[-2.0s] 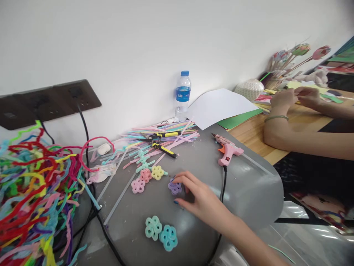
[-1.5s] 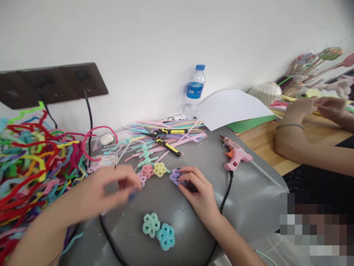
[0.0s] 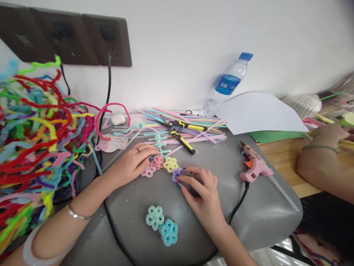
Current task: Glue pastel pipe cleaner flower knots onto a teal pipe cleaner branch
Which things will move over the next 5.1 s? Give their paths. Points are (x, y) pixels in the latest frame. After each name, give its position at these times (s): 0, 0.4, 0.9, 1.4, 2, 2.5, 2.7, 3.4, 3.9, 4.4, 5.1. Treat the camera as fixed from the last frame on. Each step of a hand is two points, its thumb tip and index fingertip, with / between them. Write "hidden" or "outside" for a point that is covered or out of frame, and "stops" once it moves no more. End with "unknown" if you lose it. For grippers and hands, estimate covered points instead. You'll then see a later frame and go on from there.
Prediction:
left hand: (148, 157)/(160, 154) (150, 158)/(160, 154) (150, 159)/(160, 154) (149, 158)/(159, 154) (147, 157)/(158, 153) (147, 157)/(158, 153) (148, 157)/(158, 153) (148, 158)/(158, 154) (148, 157)/(158, 154) (148, 158)/(159, 156) (153, 170)/(164, 169)

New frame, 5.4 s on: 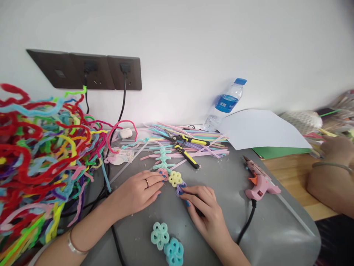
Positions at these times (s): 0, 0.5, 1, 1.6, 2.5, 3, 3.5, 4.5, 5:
pink hot glue gun: (261, 180) (261, 180) (261, 180) (261, 180) (261, 180) (261, 180) (261, 180) (232, 163) (215, 154)
left hand: (159, 189)/(166, 185) (157, 183)/(165, 182) (162, 187)/(173, 180) (172, 190)/(175, 177) (161, 186)/(174, 178) (160, 186)/(174, 178) (156, 188)/(172, 181) (188, 211)/(184, 187) (188, 209)/(184, 183)
right hand: (190, 199)/(180, 198) (190, 199)/(180, 199) (189, 199)/(180, 199) (189, 199)/(180, 199) (189, 199)/(179, 198) (189, 199)/(179, 198) (247, 202)/(238, 209) unknown

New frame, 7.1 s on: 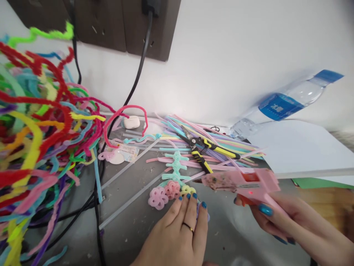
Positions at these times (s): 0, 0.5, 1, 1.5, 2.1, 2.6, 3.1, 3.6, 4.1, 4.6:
pink hot glue gun: (246, 183) (289, 202) (294, 211) (307, 212) (319, 225) (326, 225) (333, 226) (348, 234) stops
left hand: (222, 263)/(205, 207) (212, 264)/(204, 210) (217, 259)/(202, 203) (220, 259)/(204, 202) outside/(206, 205) outside/(207, 206) (220, 263)/(208, 204) (213, 254)/(205, 202) (213, 250)/(208, 203) (208, 243)/(209, 204)
right hand: (259, 205)/(259, 219) (291, 213)/(291, 254) (295, 223)/(290, 262) (308, 224)/(281, 226) (348, 232)/(315, 238) unknown

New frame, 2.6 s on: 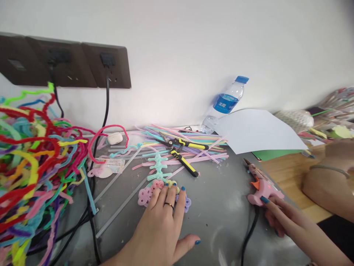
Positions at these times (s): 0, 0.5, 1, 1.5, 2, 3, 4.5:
left hand: (200, 236)/(185, 193) (199, 235)/(186, 192) (195, 231)/(185, 191) (194, 228)/(186, 191) (191, 225)/(187, 192) (193, 228)/(185, 193) (193, 229)/(186, 194)

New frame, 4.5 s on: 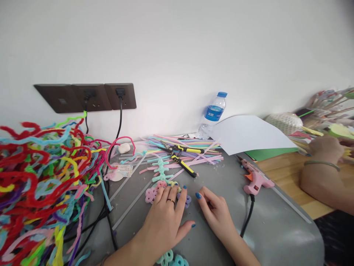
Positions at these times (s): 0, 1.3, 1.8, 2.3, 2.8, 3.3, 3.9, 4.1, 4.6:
left hand: (194, 220)/(186, 191) (194, 220)/(186, 191) (193, 218)/(186, 192) (192, 217)/(186, 192) (193, 217)/(186, 191) (195, 221)/(187, 192) (170, 195)/(175, 185) (147, 178)/(155, 174) (147, 179)/(155, 177)
right hand: (197, 194)/(206, 207) (197, 194)/(206, 208) (197, 193)/(205, 207) (197, 194)/(206, 207) (197, 194)/(205, 207) (196, 195)/(205, 208) (197, 195)/(204, 207) (194, 195)/(193, 196) (185, 198)/(185, 198)

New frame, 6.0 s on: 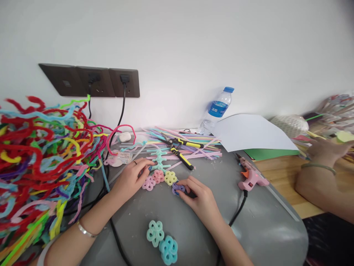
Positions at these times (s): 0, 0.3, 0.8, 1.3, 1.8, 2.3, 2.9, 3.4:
pink hot glue gun: (251, 174) (251, 174) (251, 174) (264, 180) (279, 188) (226, 202) (213, 216) (212, 216)
left hand: (146, 167)/(154, 165) (145, 167)/(152, 165) (141, 169)/(143, 170) (141, 184)/(145, 178) (140, 184)/(147, 179) stops
right hand: (178, 188)/(177, 187) (183, 186)/(181, 182) (251, 185)/(249, 189) unknown

